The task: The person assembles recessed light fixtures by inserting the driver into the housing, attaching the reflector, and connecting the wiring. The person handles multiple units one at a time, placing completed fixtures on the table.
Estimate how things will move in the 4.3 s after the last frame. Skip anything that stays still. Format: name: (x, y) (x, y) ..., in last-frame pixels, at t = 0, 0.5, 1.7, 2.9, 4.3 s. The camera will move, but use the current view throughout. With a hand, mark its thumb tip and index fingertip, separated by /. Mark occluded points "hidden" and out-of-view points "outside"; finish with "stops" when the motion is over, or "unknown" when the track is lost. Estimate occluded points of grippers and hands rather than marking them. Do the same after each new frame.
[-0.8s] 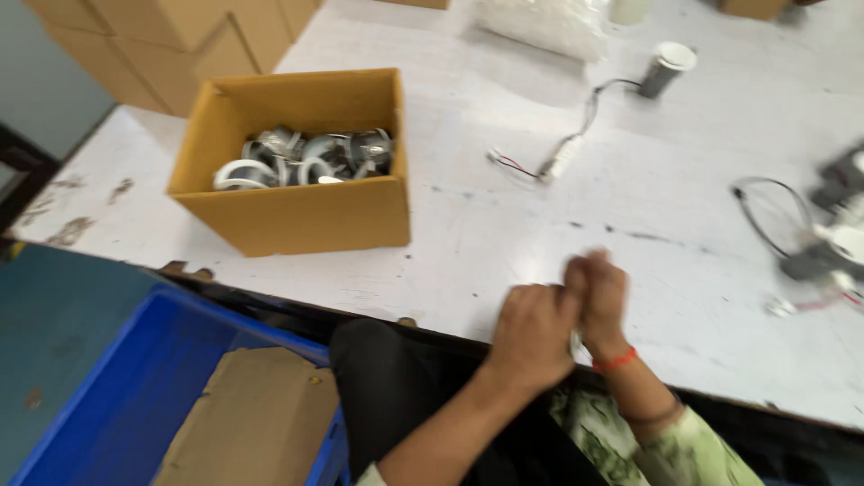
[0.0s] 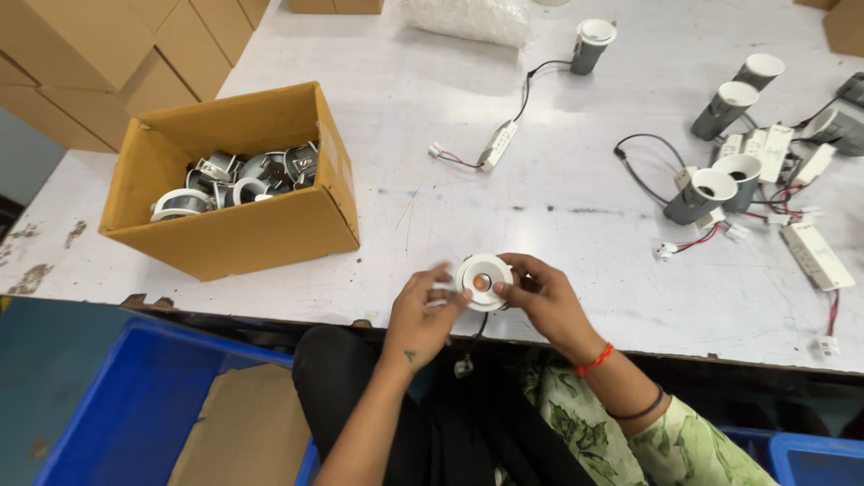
grey recessed light with white trim and wired driver: (483, 282) (465, 313) (453, 284) (478, 242) (468, 255)
left hand: (468, 295)/(447, 258) (450, 315)/(446, 302) (411, 280)/(425, 234) (473, 257)/(472, 240) (466, 269)/(468, 255)
right hand: (495, 287)/(494, 264) (488, 315)/(479, 296) (446, 399)/(436, 321) (492, 259)/(485, 243) (485, 271)/(482, 257)

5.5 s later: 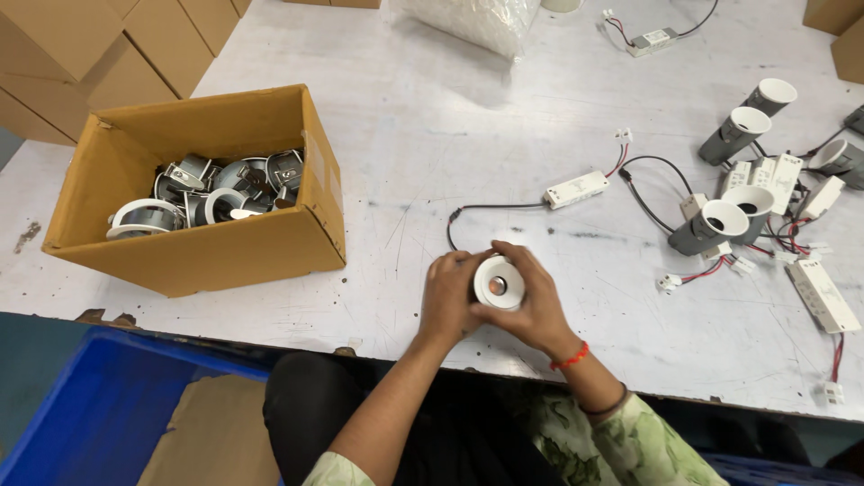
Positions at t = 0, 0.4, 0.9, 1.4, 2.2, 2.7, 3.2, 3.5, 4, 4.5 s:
grey recessed light with white trim and wired driver: (498, 285) (494, 281) (491, 274) (556, 285) (507, 286) (526, 326) (514, 285) (513, 289) (490, 294) (472, 280)
left hand: (497, 301)/(487, 258) (491, 300)/(469, 237) (517, 306)/(484, 235) (587, 339)/(533, 235) (553, 308)/(479, 222) (554, 373)/(527, 228) (552, 324)/(492, 213) (546, 319)/(481, 217) (531, 316)/(466, 228) (507, 296)/(437, 221)
right hand: (469, 309)/(490, 243) (469, 299)/(490, 253) (532, 290)/(526, 241) (523, 332)/(529, 295) (491, 326)/(498, 306) (550, 403)/(494, 342) (495, 331)/(498, 293) (488, 332)/(489, 296) (465, 337)/(470, 310) (460, 327)/(467, 286)

